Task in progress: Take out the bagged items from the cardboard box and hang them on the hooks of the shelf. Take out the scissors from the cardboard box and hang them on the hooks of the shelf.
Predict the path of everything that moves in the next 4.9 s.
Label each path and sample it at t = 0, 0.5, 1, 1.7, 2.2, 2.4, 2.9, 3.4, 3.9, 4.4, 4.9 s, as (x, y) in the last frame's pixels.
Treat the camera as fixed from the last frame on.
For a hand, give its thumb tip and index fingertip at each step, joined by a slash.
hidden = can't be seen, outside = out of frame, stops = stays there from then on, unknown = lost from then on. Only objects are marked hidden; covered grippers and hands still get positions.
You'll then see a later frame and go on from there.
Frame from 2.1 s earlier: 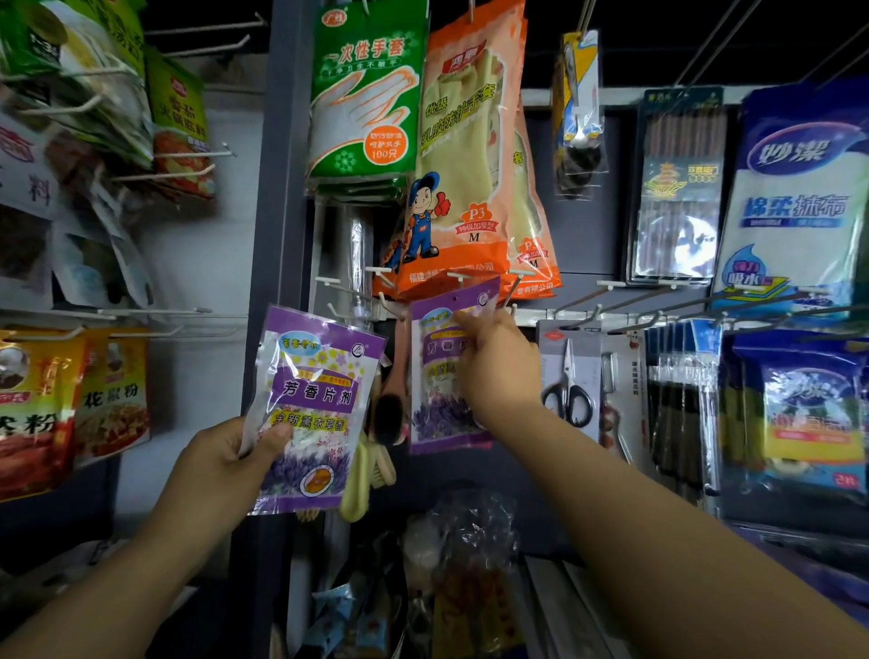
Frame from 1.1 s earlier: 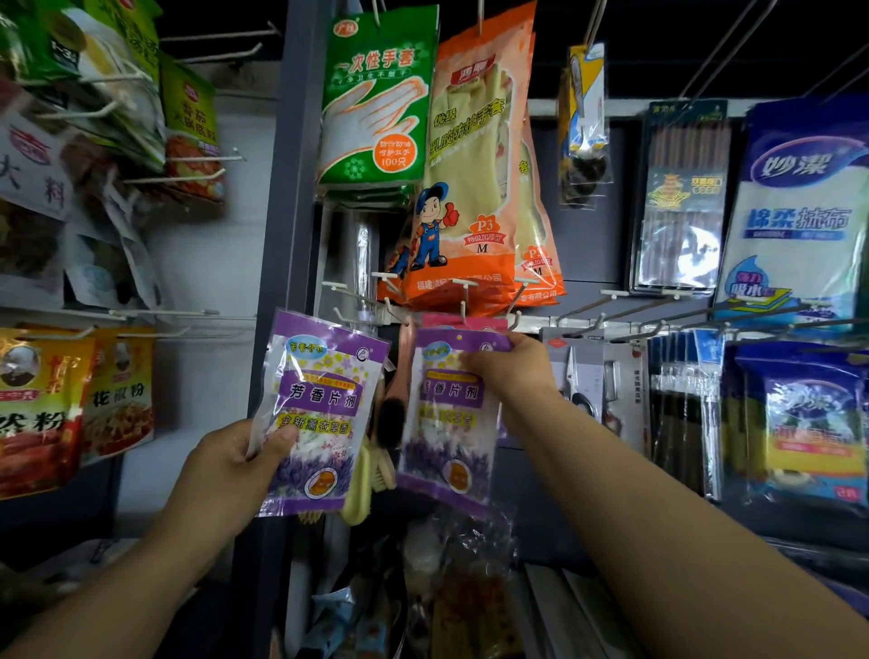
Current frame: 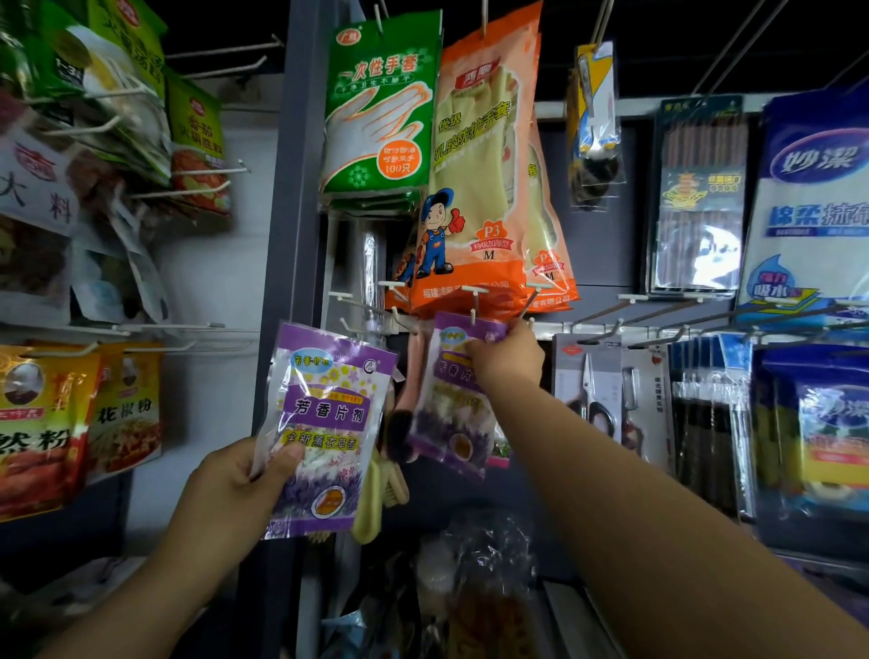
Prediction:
purple fragrance tablet packet: (458, 394) (469, 392) (477, 384) hidden hidden hidden hidden hidden hidden hidden hidden
purple fragrance tablet packet: (323, 428) (322, 430) (342, 434) (458, 380) (459, 395) stops
left hand: (296, 443)/(305, 462) (297, 443)/(311, 448) (306, 447)/(323, 460) (300, 412)/(318, 421) (303, 411)/(320, 419) (302, 410)/(319, 420) (301, 410)/(319, 420) outside unknown
right hand: (474, 335)/(488, 329) (493, 370)/(516, 375) (369, 376)/(373, 371) (476, 306)/(487, 317) (478, 318)/(489, 330) (481, 333)/(491, 338) (516, 441)/(531, 429) outside unknown

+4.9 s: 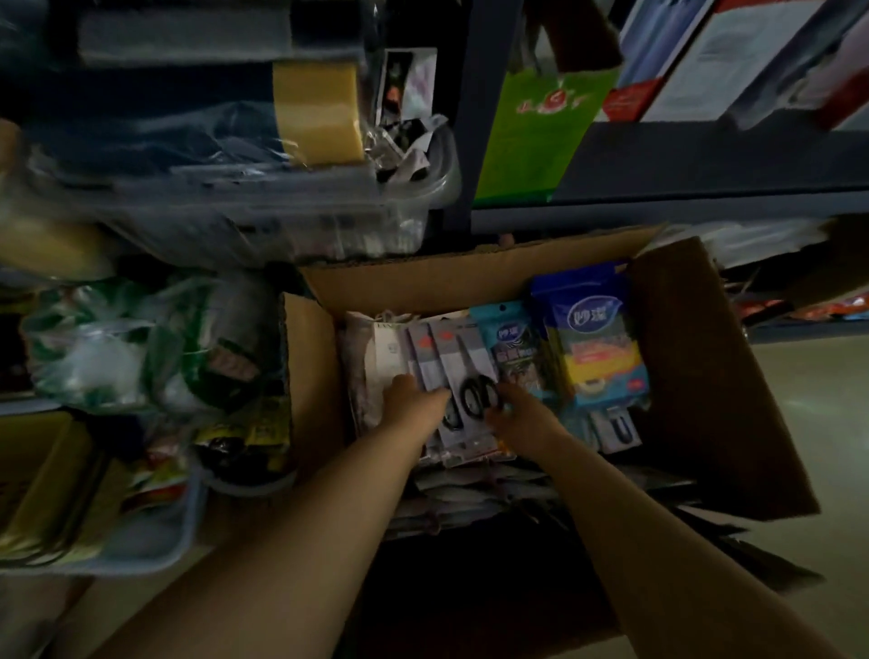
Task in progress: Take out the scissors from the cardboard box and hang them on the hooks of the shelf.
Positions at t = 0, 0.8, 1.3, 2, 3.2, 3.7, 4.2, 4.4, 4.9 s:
carded black-handled scissors: (471, 379) (455, 369) (246, 308) hidden hidden hidden hidden hidden hidden
carded black-handled scissors: (436, 378) (418, 387) (160, 374) hidden hidden hidden hidden hidden hidden
left hand: (455, 385)/(447, 383) (446, 381)/(433, 367) (136, 349)/(152, 328) unknown
right hand: (483, 411)/(490, 387) (488, 380)/(499, 364) (272, 297)/(293, 300) unknown

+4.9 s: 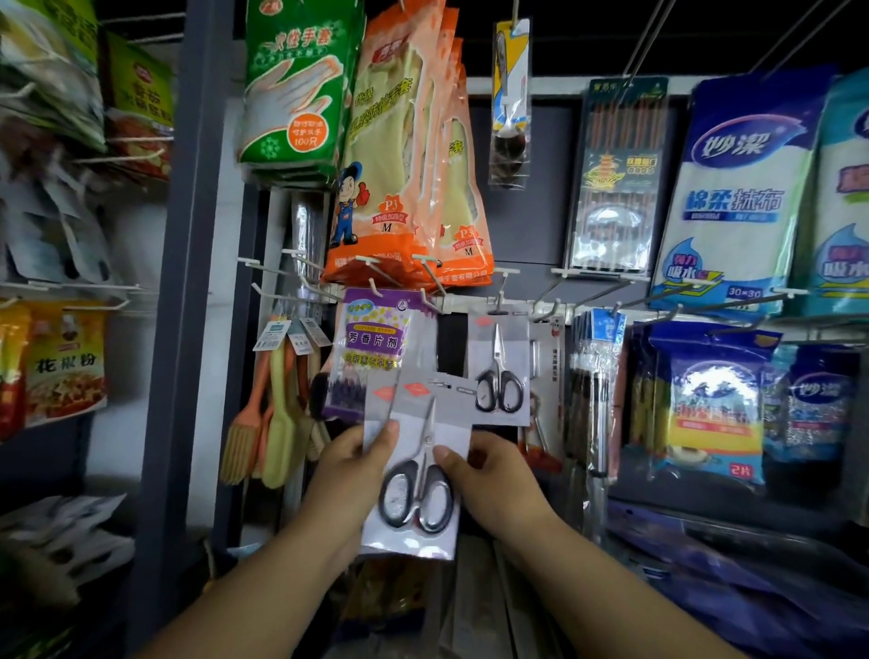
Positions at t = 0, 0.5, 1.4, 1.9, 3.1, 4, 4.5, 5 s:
carded black-handled scissors: (422, 466) (489, 359) (492, 369) (482, 368) hidden hidden hidden hidden
carded black-handled scissors: (379, 414) (389, 460) (379, 471) (389, 471) (488, 371) (495, 366) stops
left hand: (398, 424)/(407, 425) (370, 425)/(384, 423) (361, 435)/(378, 433) (373, 435)/(395, 433) (340, 472)/(357, 462) (342, 584)/(359, 586) outside unknown
right hand: (435, 447)/(432, 448) (499, 346)/(494, 351) (503, 357)/(506, 360) (479, 407)/(505, 392) (500, 363)/(499, 373) (512, 561)/(518, 538) unknown

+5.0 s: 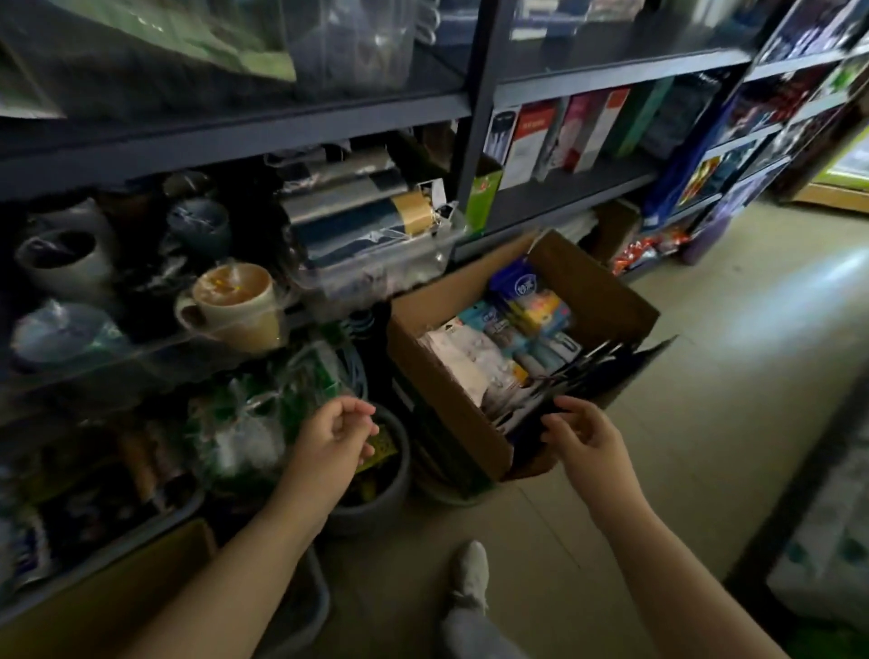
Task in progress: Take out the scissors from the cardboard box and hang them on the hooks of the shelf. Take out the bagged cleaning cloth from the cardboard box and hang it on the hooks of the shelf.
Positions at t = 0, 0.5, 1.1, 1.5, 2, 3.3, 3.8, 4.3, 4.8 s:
blue and yellow scouring pad pack: (531, 299) (531, 299) (531, 299) (533, 295) (524, 314) (425, 224) (385, 97) outside outside
blue and yellow scouring pad pack: hidden hidden hidden hidden hidden (363, 201) (242, 88) outside outside
left hand: (361, 411)/(374, 411) (469, 337)/(478, 334) (474, 343)/(479, 337) (478, 343)/(483, 337) (482, 358)/(487, 351) (428, 216)/(381, 238) (302, 98)/(209, 90) outside outside
right hand: (549, 414)/(550, 399) (540, 327)/(539, 320) (516, 345)/(515, 345) (543, 315)/(547, 304) (524, 318)/(547, 327) (452, 184)/(435, 188) (403, 8)/(391, 18) outside unknown

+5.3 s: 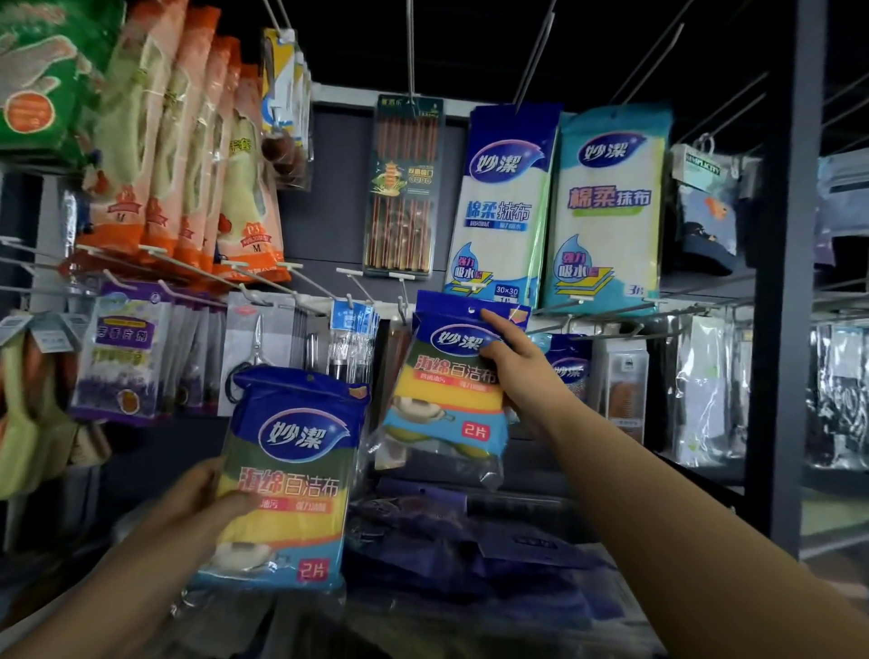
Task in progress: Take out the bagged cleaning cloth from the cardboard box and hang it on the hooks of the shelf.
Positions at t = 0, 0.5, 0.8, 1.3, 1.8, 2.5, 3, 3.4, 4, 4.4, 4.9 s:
blue and yellow scouring pad pack: (285, 482) (274, 500) (272, 507) (316, 502) (466, 401) (457, 387) (459, 389) (456, 396) (452, 381) stops
left hand: (265, 500)/(266, 469) (249, 516)/(253, 487) (249, 526)/(252, 490) (295, 529)/(294, 490) (385, 470)/(388, 456) (316, 512)/(327, 497) (309, 522)/(320, 506) (304, 531)/(319, 519) outside outside outside
right hand: (482, 343)/(476, 311) (476, 338)/(467, 309) (455, 350)/(464, 325) (459, 387)/(479, 337) (474, 384)/(504, 320) (468, 362)/(490, 315) (471, 368)/(493, 325) (466, 375)/(489, 332) outside outside outside

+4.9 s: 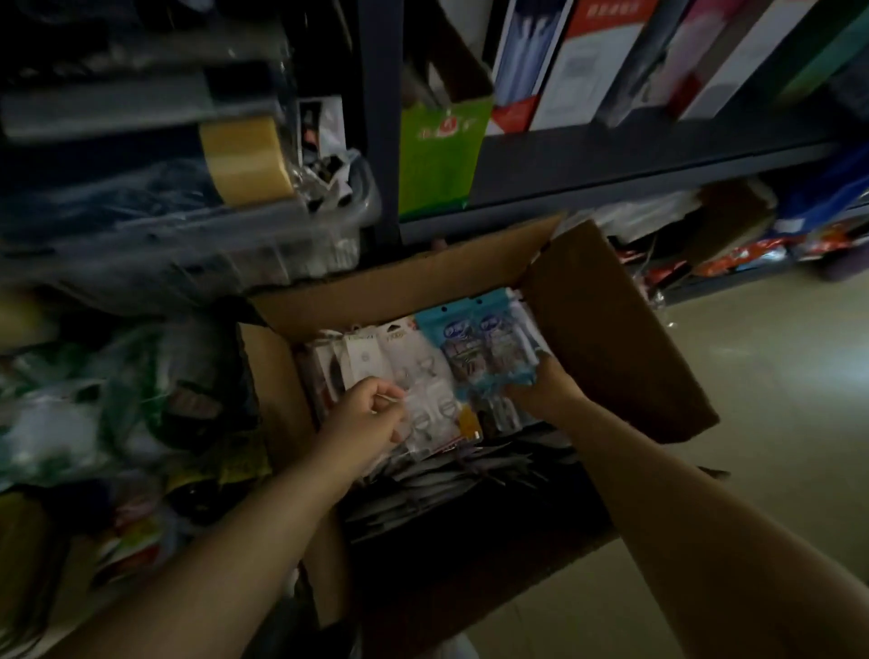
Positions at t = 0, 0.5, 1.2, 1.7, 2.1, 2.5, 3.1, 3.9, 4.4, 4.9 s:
teal steel scourer pack: (459, 348) (459, 348) (464, 343) (484, 357) (339, 219) hidden hidden hidden hidden hidden
teal steel scourer pack: (504, 342) (505, 335) (399, 377) (342, 368) outside hidden hidden hidden hidden hidden
left hand: (398, 405)/(406, 400) (405, 401)/(412, 396) (412, 366)/(397, 362) (382, 349)/(356, 340) (63, 177)/(38, 130) unknown
right hand: (495, 383)/(537, 346) (485, 355)/(509, 360) (468, 343)/(487, 331) (463, 363)/(478, 347) (282, 249)/(340, 158) unknown

